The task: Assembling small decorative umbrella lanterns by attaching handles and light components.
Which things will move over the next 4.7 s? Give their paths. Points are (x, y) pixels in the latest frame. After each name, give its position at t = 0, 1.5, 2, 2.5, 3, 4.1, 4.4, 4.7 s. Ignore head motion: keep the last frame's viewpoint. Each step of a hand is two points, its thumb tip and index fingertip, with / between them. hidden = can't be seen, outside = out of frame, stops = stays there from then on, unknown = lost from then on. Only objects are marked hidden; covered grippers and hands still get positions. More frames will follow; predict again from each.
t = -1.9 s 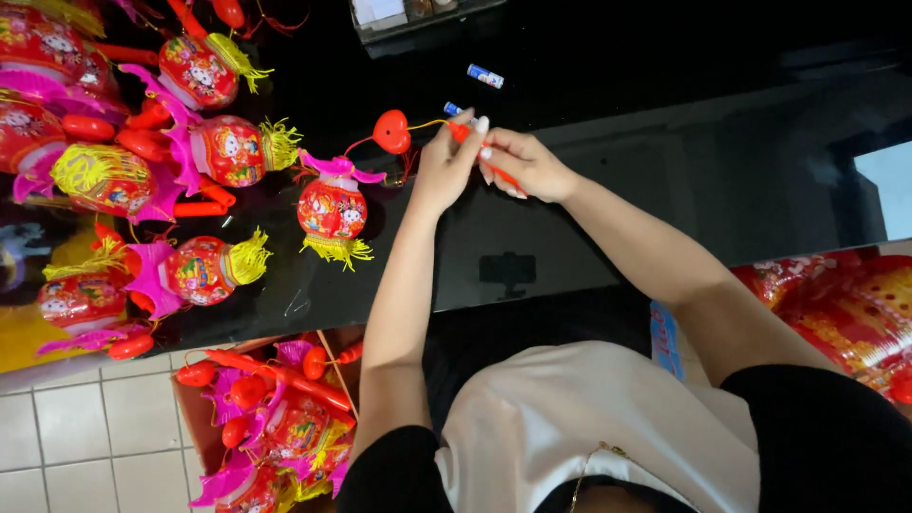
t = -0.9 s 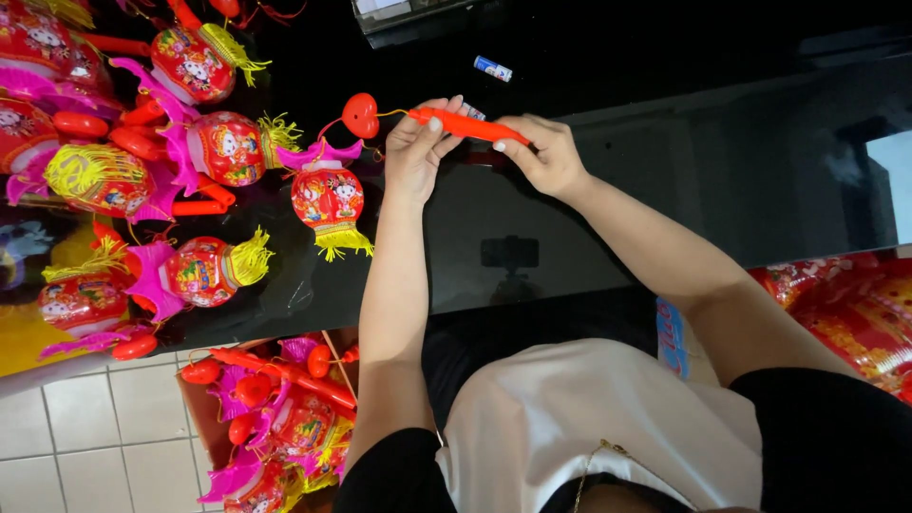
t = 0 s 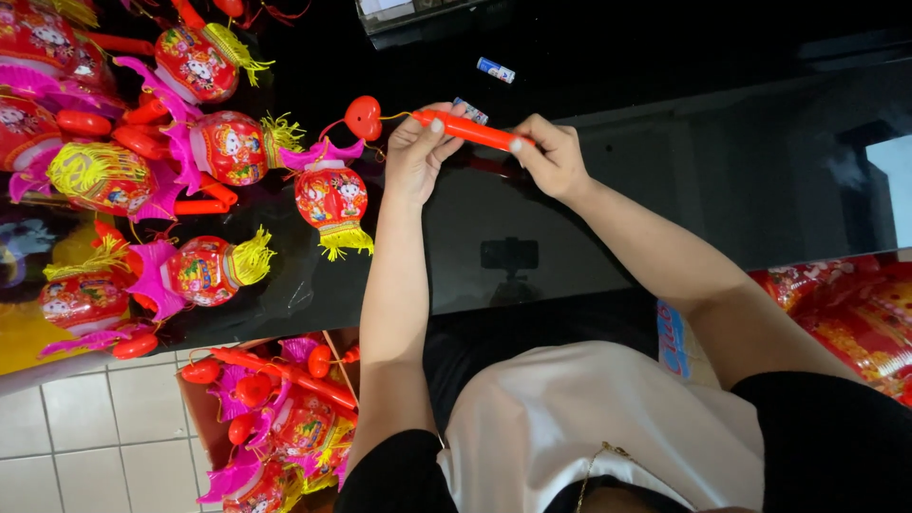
red plastic handle tube: (480, 134) (492, 125) (493, 126) (494, 110) (411, 116) (438, 136) (449, 147) (443, 145)
blue and white AA battery: (470, 110) (470, 110) (470, 110) (470, 110) (470, 110) (464, 56) (479, 96) hidden
left hand: (441, 121)/(447, 103) (446, 117)/(449, 102) (447, 118)/(449, 102) (403, 107)/(410, 105) (397, 103)/(385, 113) (439, 127)/(415, 122) (458, 140)/(425, 133) (452, 133)/(422, 129)
right hand: (510, 138)/(510, 142) (514, 125)/(504, 101) (515, 127)/(499, 116) (516, 124)/(515, 104) (461, 123)/(459, 87) (471, 62)/(463, 61) (457, 109)/(456, 104) (444, 122)/(420, 86)

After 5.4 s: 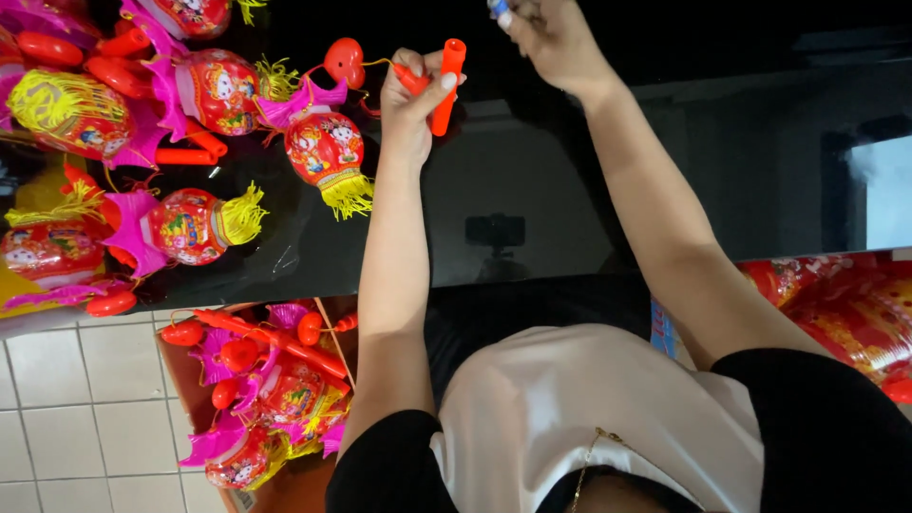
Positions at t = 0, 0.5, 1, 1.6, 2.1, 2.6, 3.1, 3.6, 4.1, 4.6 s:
red plastic handle tube: (446, 87) (447, 89) (462, 104) (451, 41) (482, 98) (486, 99) (491, 94) (485, 95) (482, 100) (489, 98)
blue and white AA battery: (499, 7) (488, 36) hidden hidden hidden hidden hidden hidden hidden hidden
left hand: (451, 79)/(421, 76) (453, 83)/(421, 78) (471, 91)/(437, 85) (417, 58)/(409, 62) (442, 64)/(440, 54) (444, 73)/(439, 43) (455, 78)/(448, 44) (456, 79)/(451, 42) (458, 82)/(457, 55) (466, 85)/(462, 54)
right hand: (502, 17)/(498, 17) (489, 42)/(473, 28) (467, 57)/(453, 35) (461, 86)/(449, 55) (486, 114)/(481, 80) (487, 113)/(483, 84) (484, 112)/(501, 99) (483, 108)/(491, 104) (490, 101)/(485, 95) (483, 115)/(488, 89)

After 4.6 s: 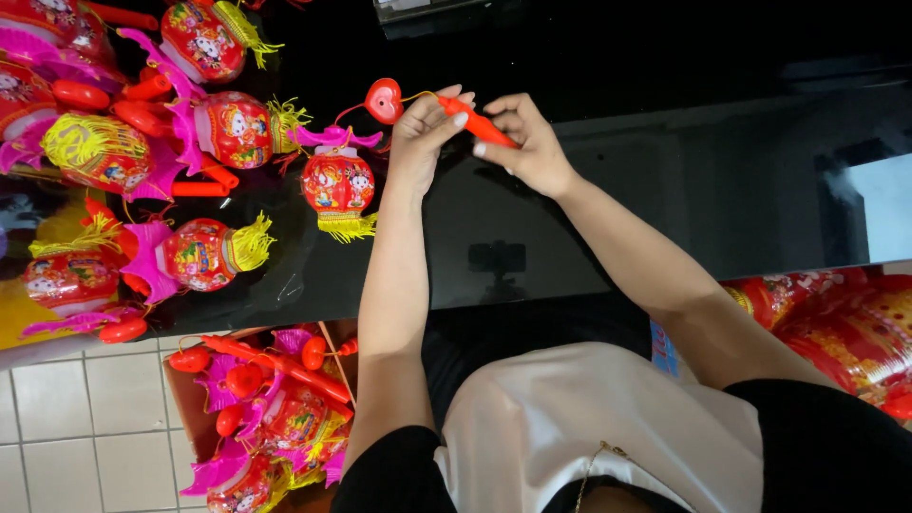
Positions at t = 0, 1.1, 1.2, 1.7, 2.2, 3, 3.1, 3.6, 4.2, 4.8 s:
red toy lantern with pink canopy and yellow tassel: (338, 184) (342, 183) (341, 183) (349, 179) (410, 151) (472, 150) (475, 158) (479, 165) (476, 186) (495, 251)
red plastic handle tube: (486, 130) (491, 142) (492, 139) (494, 154) (524, 115) (534, 143) (525, 150) (529, 160) (529, 157) (544, 203)
left hand: (464, 119)/(460, 92) (480, 132)/(472, 95) (482, 131)/(472, 95) (486, 139)/(483, 101) (427, 185)/(355, 107) (439, 167)/(458, 144) (456, 188)/(474, 151) (461, 200)/(485, 158) (489, 240)/(468, 176) (509, 278)/(524, 283)
right hand: (480, 145)/(485, 122) (499, 124)/(494, 156) (498, 122)/(491, 155) (498, 127)/(489, 173) (536, 89)/(520, 137) (530, 103)/(515, 111) (528, 112)/(513, 123) (527, 121)/(513, 132) (518, 178)/(521, 167) (564, 238)/(550, 261)

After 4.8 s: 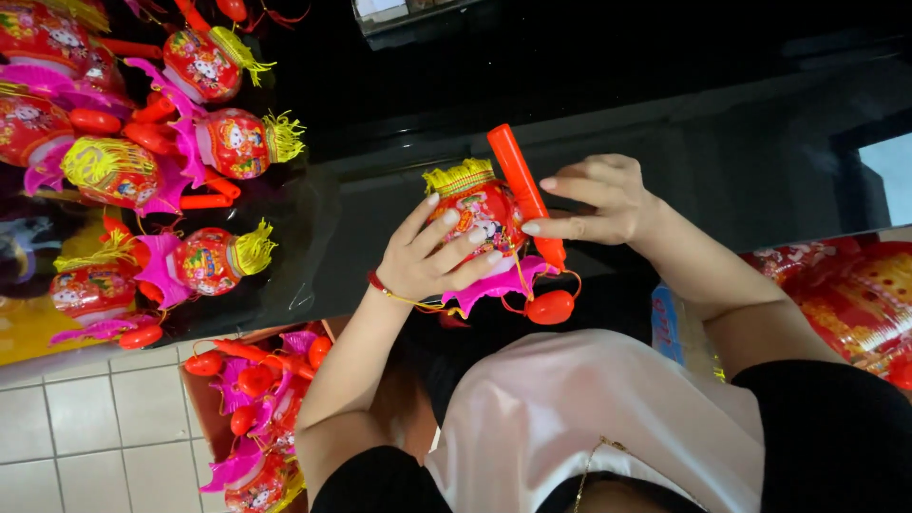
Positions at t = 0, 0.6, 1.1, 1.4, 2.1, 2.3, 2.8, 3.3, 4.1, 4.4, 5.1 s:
red toy lantern with pink canopy and yellow tassel: (477, 228) (421, 163) (383, 172) (379, 171) (368, 166) (367, 164) (364, 162) (363, 161) (361, 161) stops
red plastic handle tube: (519, 178) (518, 130) (522, 135) (522, 123) (493, 119) (483, 114) (493, 110) (496, 106) (488, 104) (482, 107) (441, 169)
left hand: (495, 255)/(507, 257) (436, 171)/(401, 151) (511, 192)/(497, 175) (487, 94)/(499, 75) (466, 106)/(462, 91) (457, 100)/(455, 84) (452, 98)/(449, 83) (449, 96)/(446, 84) (436, 84)/(438, 90) (423, 81)/(434, 88) (409, 88)/(427, 82)
right hand: (541, 211)/(528, 232) (501, 102)/(492, 125) (507, 114)/(493, 123) (509, 105)/(493, 111) (495, 125)/(485, 109) (498, 119)/(487, 111) (507, 109)/(515, 128) (514, 107)/(518, 124) (503, 114)/(504, 105) (495, 126)/(497, 105) (457, 184)/(442, 177)

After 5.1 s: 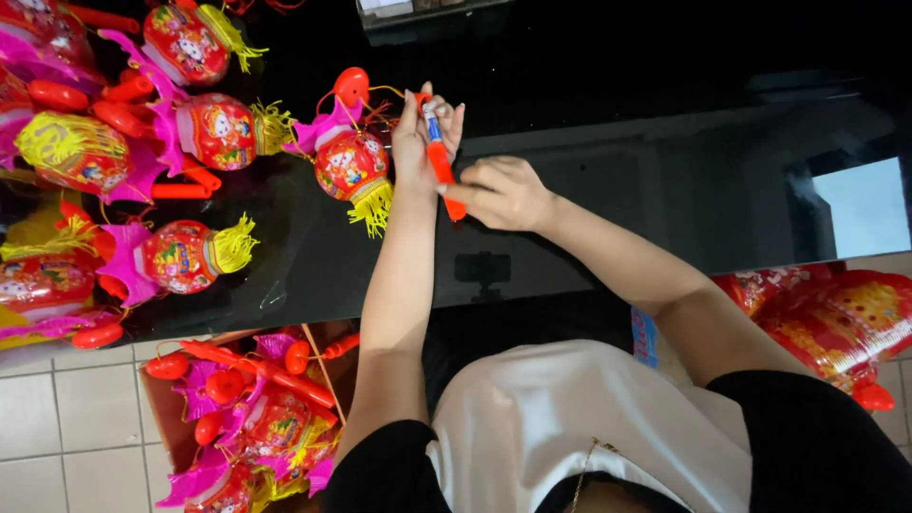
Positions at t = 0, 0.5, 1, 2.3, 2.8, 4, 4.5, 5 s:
red toy lantern with pink canopy and yellow tassel: (351, 164) (354, 163) (351, 156) (343, 156) (338, 154) stops
red plastic handle tube: (446, 181) (487, 86) (467, 114) (467, 116) (447, 127) stops
blue and white AA battery: (432, 124) (457, 150) (453, 120) (459, 101) stops
left hand: (411, 94)/(430, 89) (452, 98)/(471, 103) (426, 101)/(441, 93) (417, 91)/(414, 78) (405, 89)/(411, 77) (399, 95)/(403, 80) stops
right hand: (461, 197)/(446, 189) (493, 61)/(490, 63) (446, 128)/(456, 103) (463, 121)/(476, 105) (444, 139)/(463, 133) (447, 138)/(461, 121) (450, 133)/(463, 118) (453, 127)/(470, 129)

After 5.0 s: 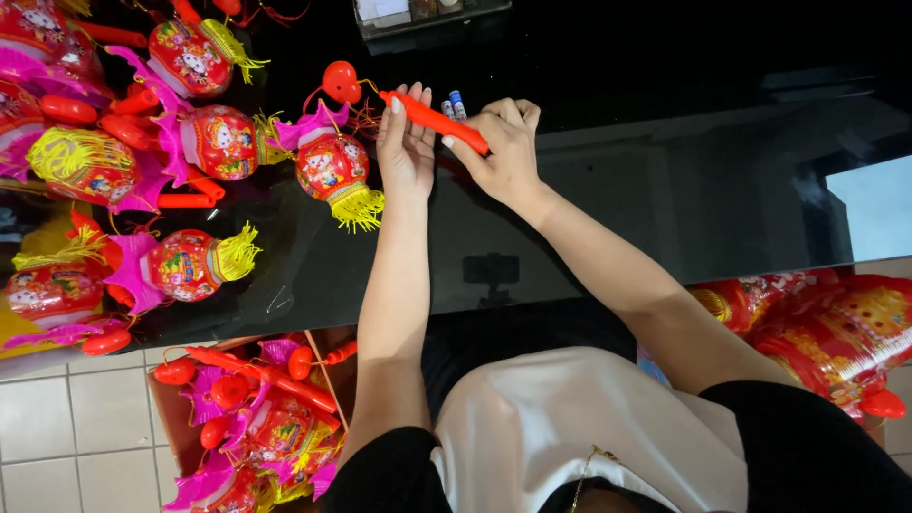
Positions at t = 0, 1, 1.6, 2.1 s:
red toy lantern with pink canopy and yellow tassel: (332, 165) (334, 174) (446, 220) (424, 231)
red plastic handle tube: (447, 127) (464, 144) (494, 192) (488, 193)
left hand: (398, 104)/(403, 87) (443, 158)/(418, 123) (474, 233)/(441, 175) (414, 231)/(411, 203)
right hand: (449, 133)/(466, 135) (474, 152)/(461, 133) (509, 190)/(475, 183) (494, 190)/(473, 180)

